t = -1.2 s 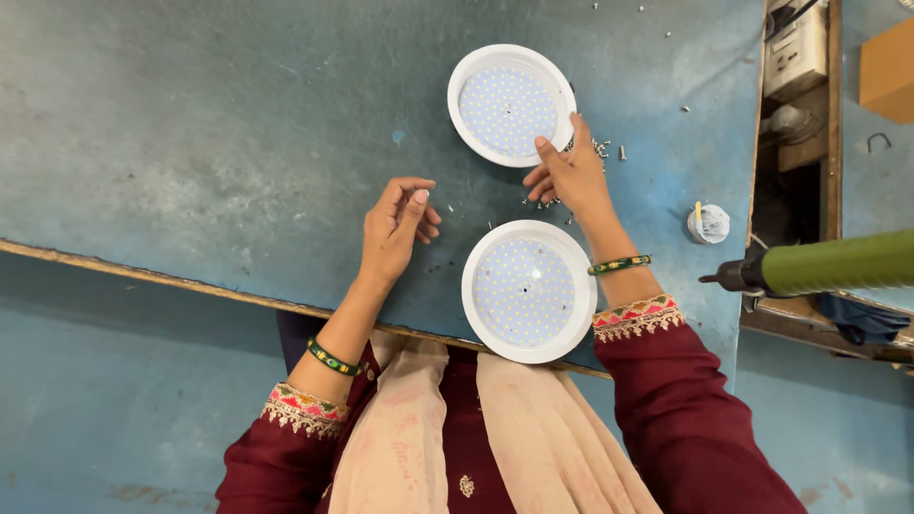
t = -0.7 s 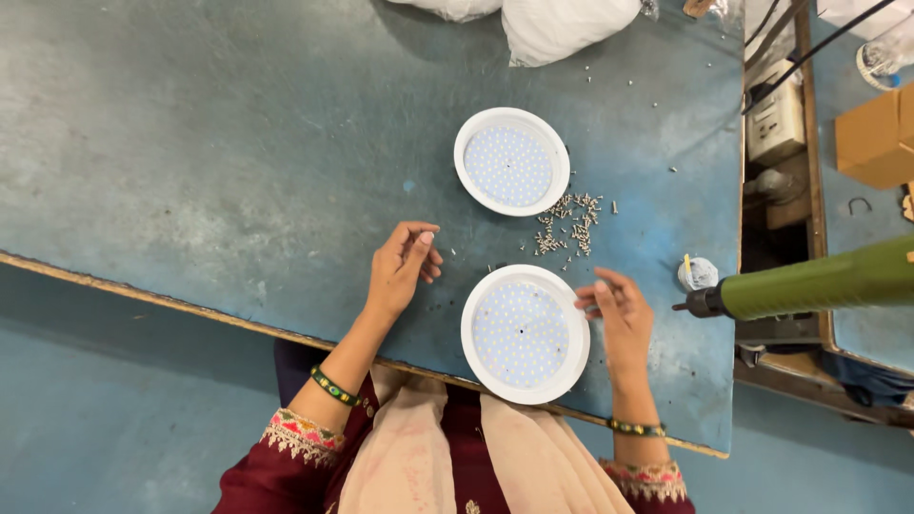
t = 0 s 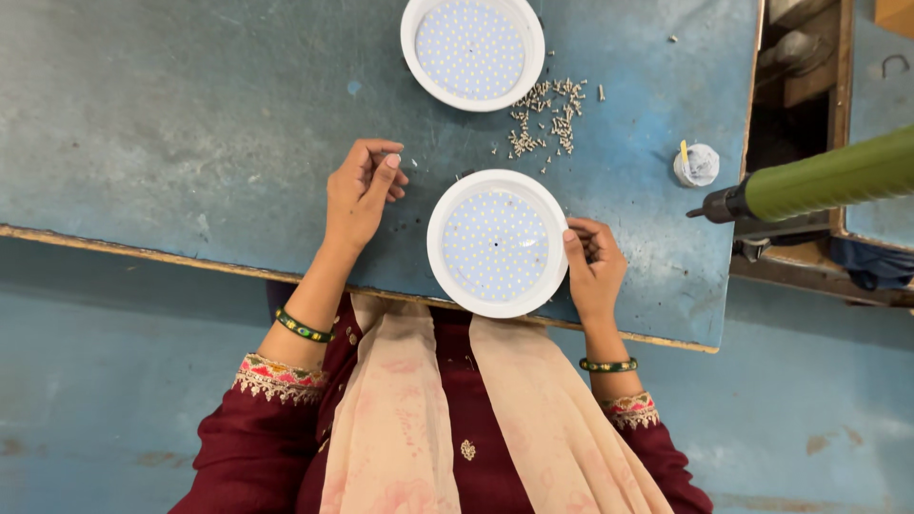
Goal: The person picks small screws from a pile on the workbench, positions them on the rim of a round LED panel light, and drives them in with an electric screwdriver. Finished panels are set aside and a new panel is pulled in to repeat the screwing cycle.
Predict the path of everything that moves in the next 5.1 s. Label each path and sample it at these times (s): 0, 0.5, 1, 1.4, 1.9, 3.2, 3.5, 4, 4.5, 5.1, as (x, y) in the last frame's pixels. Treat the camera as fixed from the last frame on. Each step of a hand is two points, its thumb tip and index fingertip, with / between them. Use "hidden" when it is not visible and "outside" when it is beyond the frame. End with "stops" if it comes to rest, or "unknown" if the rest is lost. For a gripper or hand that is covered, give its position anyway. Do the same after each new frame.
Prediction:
round white LED panel light: (498, 244) (501, 243) (501, 243) (501, 243) (501, 243) (501, 243) (501, 243) (501, 243) (514, 230) (512, 230)
green electric screwdriver: (821, 178) (821, 178) (821, 178) (821, 178) (821, 178) (717, 282) (712, 295) (712, 296) (654, 284) (622, 283)
small metal screw: hidden hidden hidden hidden (483, 167) (516, 279) (514, 279) (536, 271) (514, 271) (499, 275)
left hand: (393, 157)/(396, 149) (472, 134)/(476, 139) (480, 148)/(483, 142) (490, 145)/(493, 142) (485, 173)/(478, 162) (509, 280)/(508, 235) (506, 276)/(508, 238) (528, 272)/(528, 236) (511, 270)/(524, 233) (497, 258)/(523, 233)
right hand: (568, 233)/(571, 224) (587, 263)/(591, 252) (573, 264)/(580, 250) (573, 262)/(581, 250) (876, 241)/(845, 190) (858, 346)/(735, 230) (828, 373)/(725, 238) (785, 360)/(721, 244) (681, 334)/(648, 233) (653, 337)/(623, 232)

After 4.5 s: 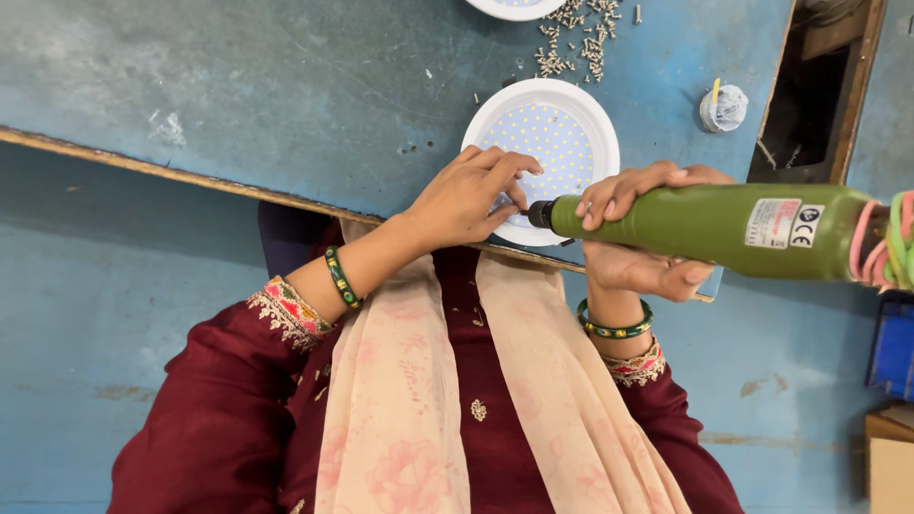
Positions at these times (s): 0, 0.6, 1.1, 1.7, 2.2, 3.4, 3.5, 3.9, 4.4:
round white LED panel light: (540, 161) (537, 161) (535, 161) (534, 161) (532, 162) (540, 164) (539, 164) (533, 168) outside
green electric screwdriver: (707, 224) (678, 220) (661, 207) (655, 206) (662, 192) (810, 227) (837, 243) (844, 256) (818, 188)
left hand: (515, 211)/(536, 171) (501, 198)/(535, 171) (508, 200)/(536, 170) (506, 198)/(533, 170) (507, 199)/(532, 171) (495, 101)/(479, 66) (506, 100)/(487, 66) (498, 117)/(490, 75) outside
right hand: (708, 281)/(680, 176) (683, 283)/(656, 173) (691, 262)/(654, 162) (691, 259)/(641, 163) (698, 245)/(642, 160) (893, 296)/(817, 186) (881, 317)/(824, 203) (819, 311)/(788, 233) (791, 239)/(752, 175)

